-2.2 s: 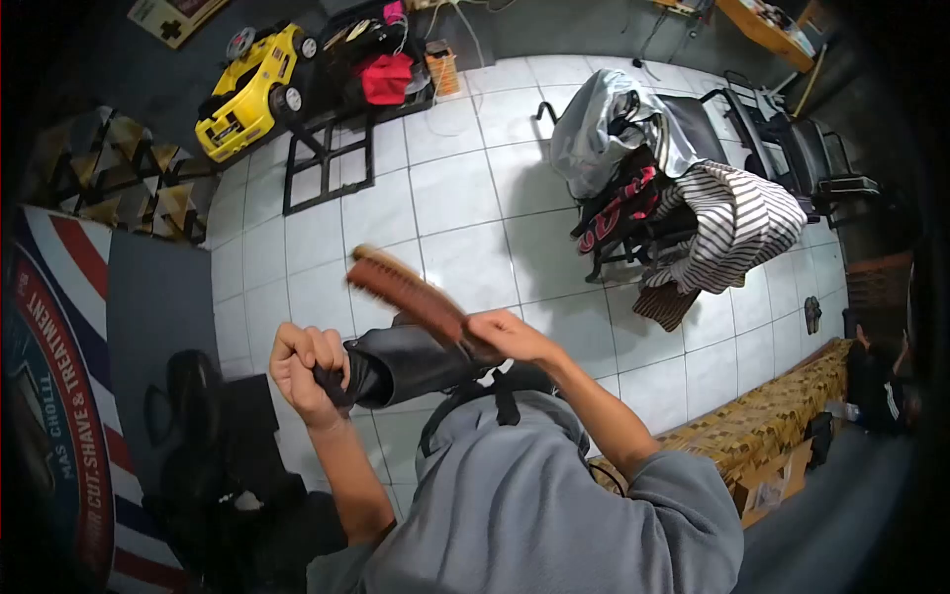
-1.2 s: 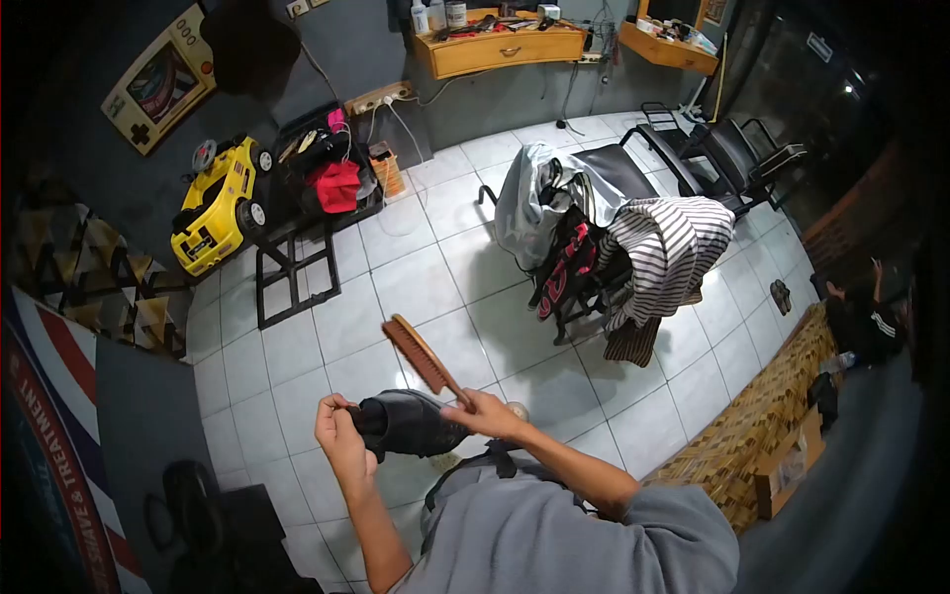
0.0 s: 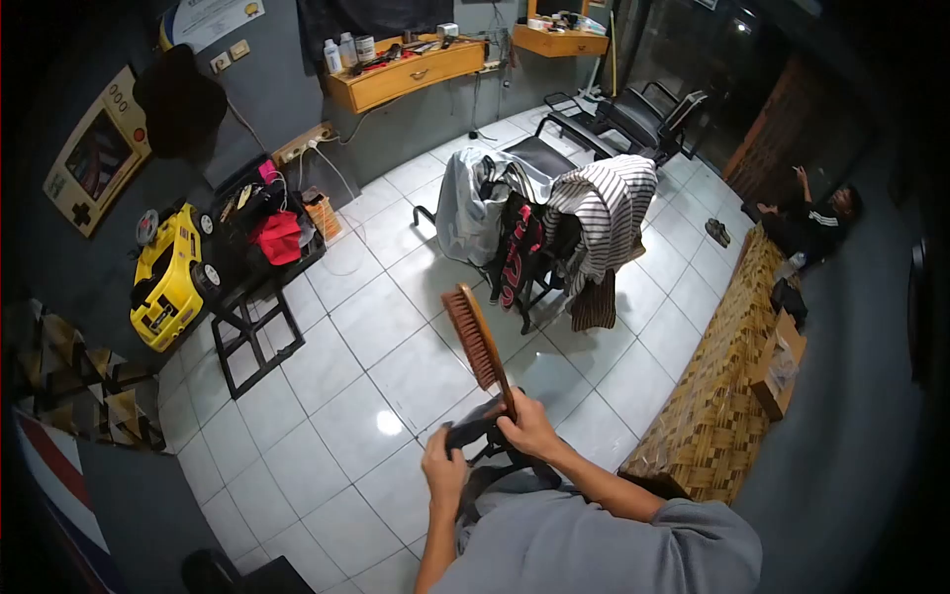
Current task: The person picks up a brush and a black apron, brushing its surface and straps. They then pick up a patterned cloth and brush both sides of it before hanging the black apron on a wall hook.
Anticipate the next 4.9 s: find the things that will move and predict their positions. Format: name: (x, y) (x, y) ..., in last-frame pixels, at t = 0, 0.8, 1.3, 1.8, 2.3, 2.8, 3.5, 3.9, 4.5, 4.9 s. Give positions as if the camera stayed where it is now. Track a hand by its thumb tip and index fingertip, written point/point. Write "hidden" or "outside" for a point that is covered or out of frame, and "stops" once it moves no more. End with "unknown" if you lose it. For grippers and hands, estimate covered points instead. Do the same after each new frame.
wooden hand brush: (478, 345) (565, 412) (593, 430) (615, 395) (568, 511) (650, 417) (566, 457) (597, 465) (596, 477) (567, 488)
black apron with straps: (478, 426) (575, 464) (606, 479) (628, 481) (534, 484) (622, 521) (592, 512) (562, 476) (619, 530) (531, 468)
left hand: (452, 447)/(447, 424) (564, 494)/(560, 477) (566, 513)/(569, 498) (587, 501)/(589, 485) (548, 543)/(542, 543) (587, 567)/(587, 548) (552, 529)/(559, 506) (575, 533)/(576, 505) (571, 554)/(584, 527) (545, 542)/(552, 518)
right hand: (503, 417)/(504, 403) (604, 451)/(598, 438) (634, 465)/(622, 454) (664, 427)/(656, 406) (600, 500)/(595, 494) (658, 485)/(657, 463) (619, 477)/(604, 471) (616, 484)/(605, 476) (642, 492)/(633, 475) (601, 491)/(593, 484)

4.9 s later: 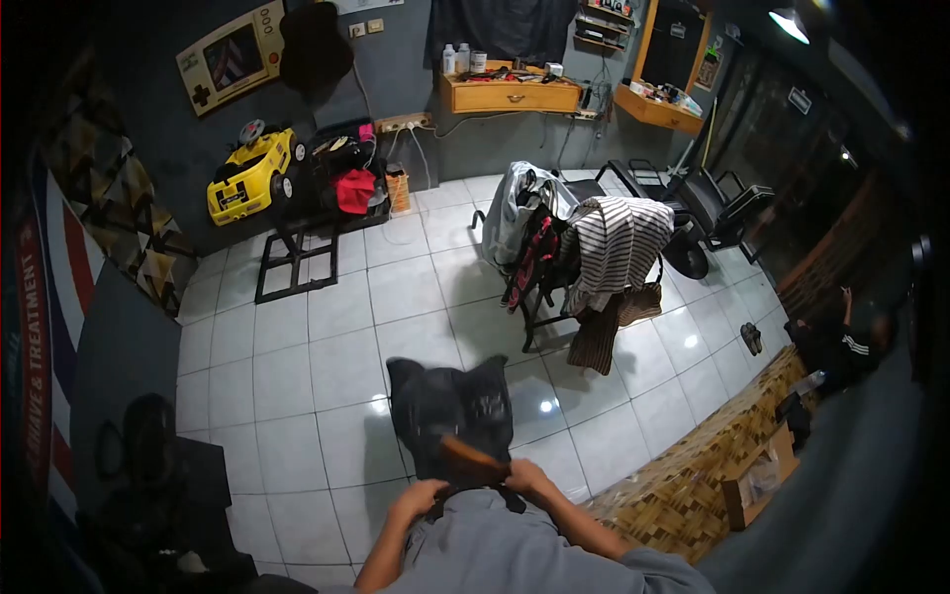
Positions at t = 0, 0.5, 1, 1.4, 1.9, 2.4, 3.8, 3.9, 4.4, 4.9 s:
wooden hand brush: (475, 456) (455, 394) (527, 368) (517, 414) (495, 364) (488, 345) (490, 414) (484, 420) (488, 407) (539, 363)
black apron with straps: (450, 416) (482, 470) (502, 418) (482, 410) (417, 397) (449, 452) (467, 478) (463, 478) (461, 476) (485, 440)
left hand: (428, 494)/(446, 476) (465, 466)/(471, 441) (481, 416)/(494, 395) (467, 415)/(484, 389) (374, 385)/(378, 354) (450, 451)/(465, 419) (418, 439)/(423, 425) (403, 432)/(409, 422) (402, 416)/(379, 394) (464, 445)/(469, 408)
right hand: (505, 475)/(502, 468) (501, 447)/(493, 432) (543, 419)/(545, 417) (501, 452)/(503, 437) (480, 402)/(464, 383) (472, 417)/(454, 385) (493, 474)/(502, 455) (489, 479)/(501, 458) (495, 465)/(500, 448) (517, 419)/(528, 420)

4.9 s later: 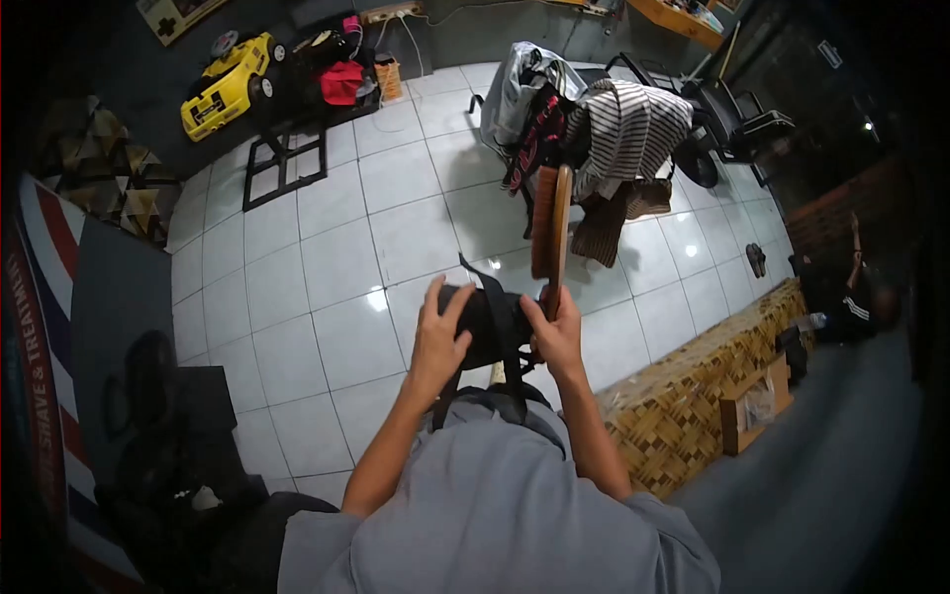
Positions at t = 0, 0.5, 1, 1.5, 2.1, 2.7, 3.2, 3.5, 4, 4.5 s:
wooden hand brush: (552, 235) (599, 233) (489, 285) (452, 322) (512, 301) (456, 304) (503, 277) (516, 266) (513, 277) (525, 233)
black apron with straps: (490, 324) (492, 304) (469, 378) (444, 393) (397, 379) (377, 337) (445, 296) (480, 306) (532, 260) (476, 274)
left hand: (466, 331)/(471, 286) (376, 276)/(380, 254) (471, 392)/(474, 347) (443, 413)/(443, 345) (386, 369)/(375, 364) (369, 309)/(364, 304) (435, 236)/(425, 240) (475, 245)/(464, 251) (527, 211)/(517, 208) (468, 208)/(454, 217)
right hand: (527, 299)/(540, 301) (557, 296)/(570, 301) (466, 377)/(493, 337) (478, 384)/(486, 366) (494, 349)/(501, 354) (470, 357)/(470, 371) (526, 315)/(521, 336) (532, 315)/(528, 328) (519, 314)/(523, 313) (540, 280)/(535, 289)

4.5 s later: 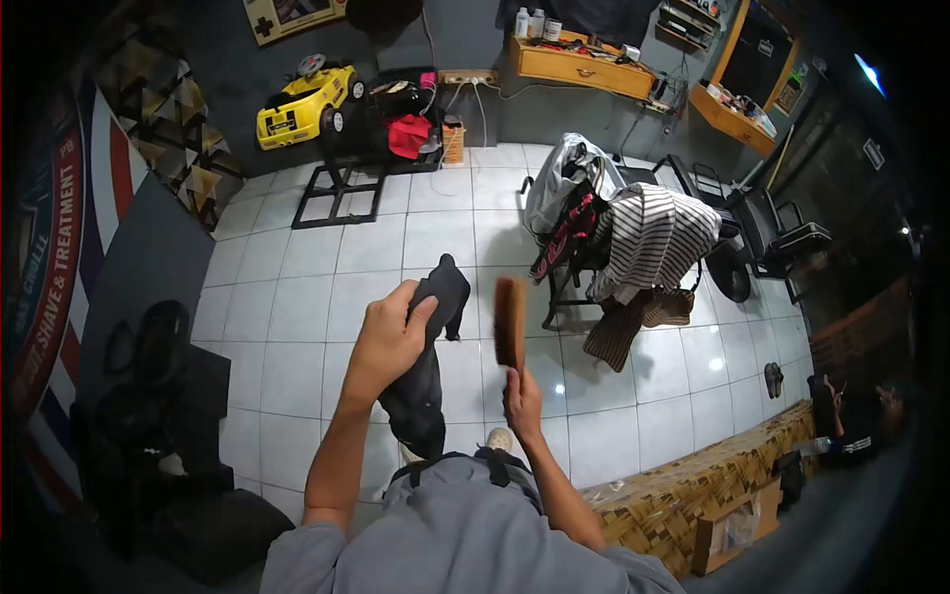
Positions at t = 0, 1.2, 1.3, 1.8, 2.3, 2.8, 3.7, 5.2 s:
wooden hand brush: (511, 327) (487, 329) (483, 357) (507, 351) (498, 377) (532, 336) (496, 319) (469, 423)
black apron with straps: (426, 356) (442, 350) (440, 349) (446, 361) (451, 370) (447, 364) (433, 361) (419, 318)
left hand: (431, 300)/(421, 304) (435, 305)/(440, 304) (431, 305)/(438, 304) (448, 321)/(451, 326) (447, 330)/(459, 321) (457, 326)/(463, 319) (450, 321)/(450, 294) (386, 261)/(396, 226)
right hand: (513, 373)/(508, 380) (494, 374)/(492, 378) (496, 392)/(497, 399) (520, 392)/(512, 409) (499, 400)/(509, 401) (529, 387)/(513, 402) (503, 370)/(489, 376) (489, 424)/(491, 417)

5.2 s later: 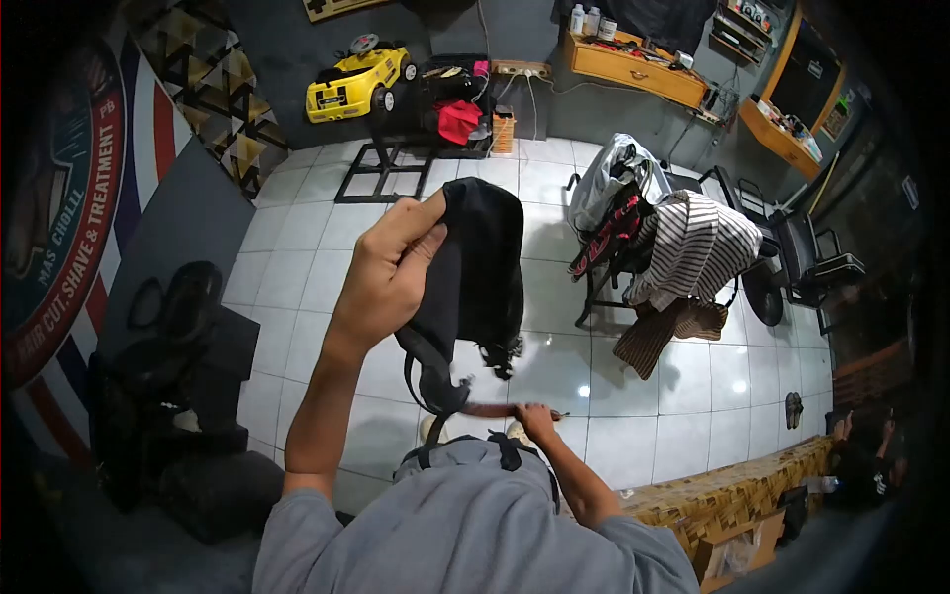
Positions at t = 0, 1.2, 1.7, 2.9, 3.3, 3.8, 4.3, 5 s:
wooden hand brush: (493, 410) (469, 391) (454, 374) (445, 413) (468, 327) (431, 378) (476, 368) (485, 399)
black apron with straps: (468, 290) (461, 317) (466, 298) (404, 301) (405, 285) (414, 277) (428, 277) (455, 288)
left hand: (441, 230)/(454, 198) (450, 258)/(458, 223) (442, 240)/(440, 198) (377, 238)/(376, 199) (393, 239)/(394, 204) (372, 204)/(383, 171) (385, 211)/(391, 190) (417, 248)/(425, 214)
right hand: (513, 414)/(515, 406) (489, 397)/(494, 403) (458, 378)/(458, 379) (468, 409)/(484, 406) (485, 351)/(487, 364) (452, 396)/(457, 398) (497, 391)/(503, 409) (495, 409)/(510, 426)

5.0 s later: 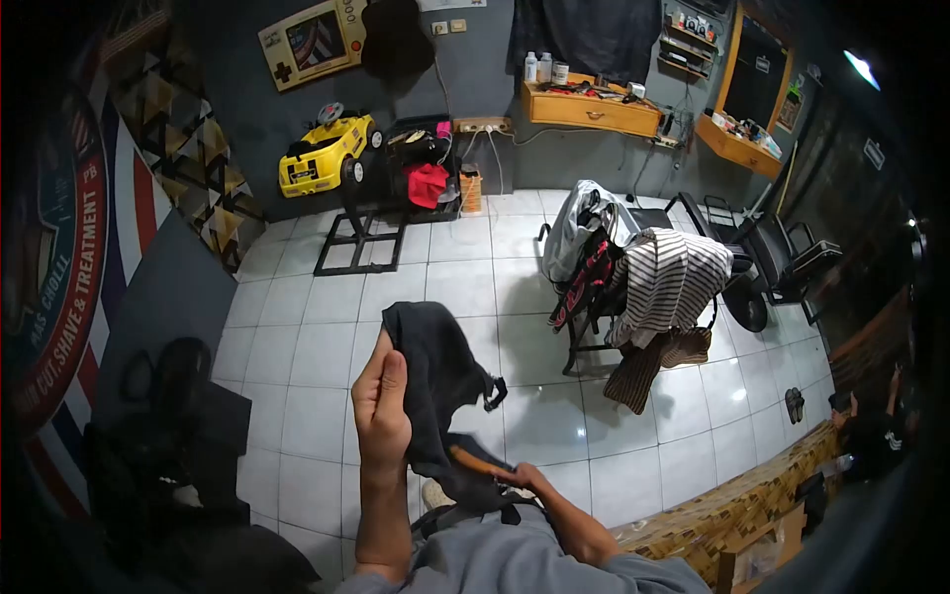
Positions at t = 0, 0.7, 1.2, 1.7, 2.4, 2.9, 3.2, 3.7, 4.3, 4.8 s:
wooden hand brush: (481, 462) (541, 391) (522, 454) (584, 421) (529, 438) (521, 387) (504, 460) (518, 380) (494, 446) (488, 451)
black apron with straps: (435, 383) (512, 420) (522, 402) (542, 429) (512, 425) (506, 424) (477, 418) (487, 412) (453, 417) (480, 415)
left hand: (397, 352)/(400, 315) (517, 390)/(515, 355) (511, 382)/(513, 350) (569, 434)/(565, 384) (536, 399)/(523, 359) (520, 407)/(511, 360) (492, 402)/(483, 353) (503, 406)/(491, 355) (460, 387)/(449, 338) (504, 389)/(493, 340)
right hand: (492, 470)/(509, 484) (500, 424)/(489, 432) (524, 476)/(534, 490) (530, 438)/(524, 441) (531, 450)/(535, 469) (514, 430)/(500, 426) (508, 464)/(525, 475) (521, 424)/(495, 441) (512, 458)/(518, 477) (475, 454)/(466, 462)

